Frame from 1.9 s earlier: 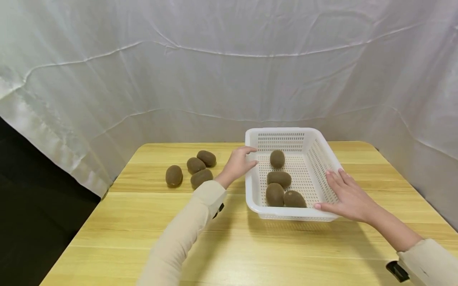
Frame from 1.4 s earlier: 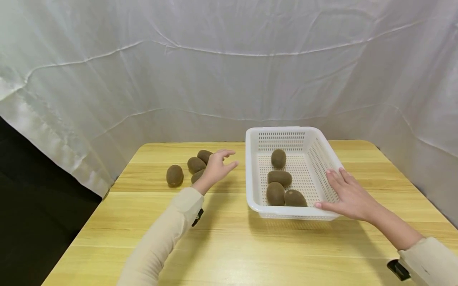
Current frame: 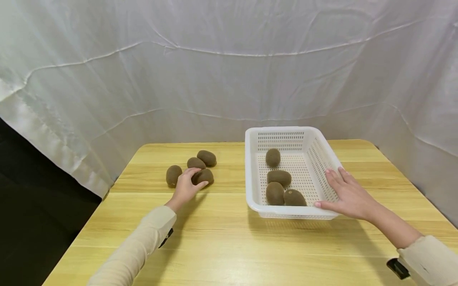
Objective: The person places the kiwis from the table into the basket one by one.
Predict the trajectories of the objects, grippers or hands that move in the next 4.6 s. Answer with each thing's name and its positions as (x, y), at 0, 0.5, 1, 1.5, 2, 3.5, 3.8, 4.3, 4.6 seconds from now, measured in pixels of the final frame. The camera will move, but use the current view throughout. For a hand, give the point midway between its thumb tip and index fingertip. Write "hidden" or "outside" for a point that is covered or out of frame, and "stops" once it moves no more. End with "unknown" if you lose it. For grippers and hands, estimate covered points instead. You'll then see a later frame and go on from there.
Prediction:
brown kiwi: (204, 177) (202, 178) (203, 178) (204, 180) (206, 177) (234, 158) (245, 156) (260, 158) (264, 161)
left hand: (206, 176) (203, 178) (202, 179) (204, 180) (205, 177) (233, 158) (245, 157) (260, 159) (264, 162)

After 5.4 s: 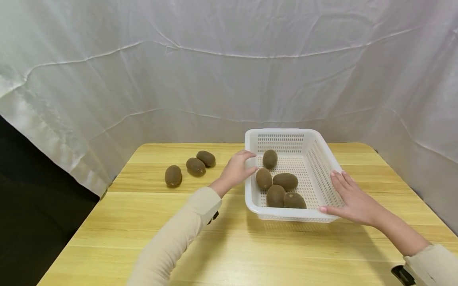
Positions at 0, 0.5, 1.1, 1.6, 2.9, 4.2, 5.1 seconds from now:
left hand: (258, 161) (238, 162) (223, 166) (209, 167) (202, 166) (200, 169) (202, 171)

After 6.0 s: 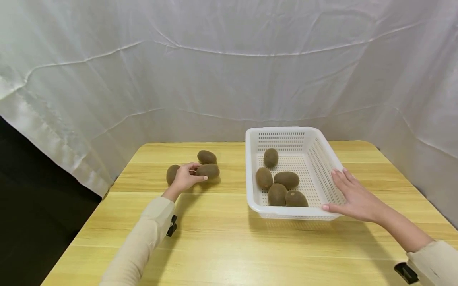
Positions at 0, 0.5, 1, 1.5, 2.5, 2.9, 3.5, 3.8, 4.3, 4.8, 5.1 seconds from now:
brown kiwi: (208, 171) (213, 168) (220, 165) (233, 166) (272, 175) (286, 179) (301, 182) (300, 191) stops
left hand: (206, 172) (211, 168) (218, 165) (231, 166) (270, 174) (285, 176) (298, 181) (299, 186) (288, 176) (272, 167) (256, 163)

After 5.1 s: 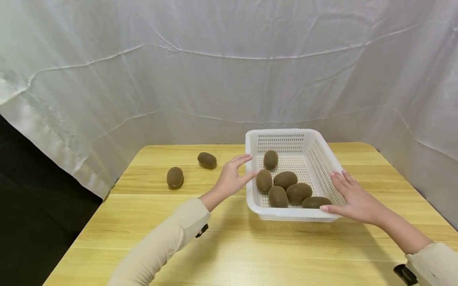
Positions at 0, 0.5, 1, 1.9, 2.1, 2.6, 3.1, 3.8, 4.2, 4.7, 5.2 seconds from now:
brown kiwi: (175, 178) (175, 178) (175, 178) (175, 178) (176, 175) (176, 175) (175, 175) (175, 175) (178, 173) (186, 175) (192, 176)
left hand: (256, 164) (234, 166) (220, 170) (186, 169) (180, 171) (179, 174) (176, 175) (176, 175) (179, 173) (186, 174) (193, 176)

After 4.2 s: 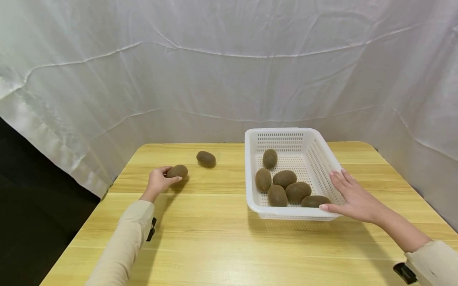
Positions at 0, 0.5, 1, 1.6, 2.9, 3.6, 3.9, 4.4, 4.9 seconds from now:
brown kiwi: (177, 172) (185, 174) (192, 175) (205, 175) (239, 162) (261, 159) (270, 162) (274, 164) (276, 165)
left hand: (178, 172) (185, 173) (192, 175) (206, 174) (240, 161) (264, 158) (272, 160) (276, 164) (275, 160)

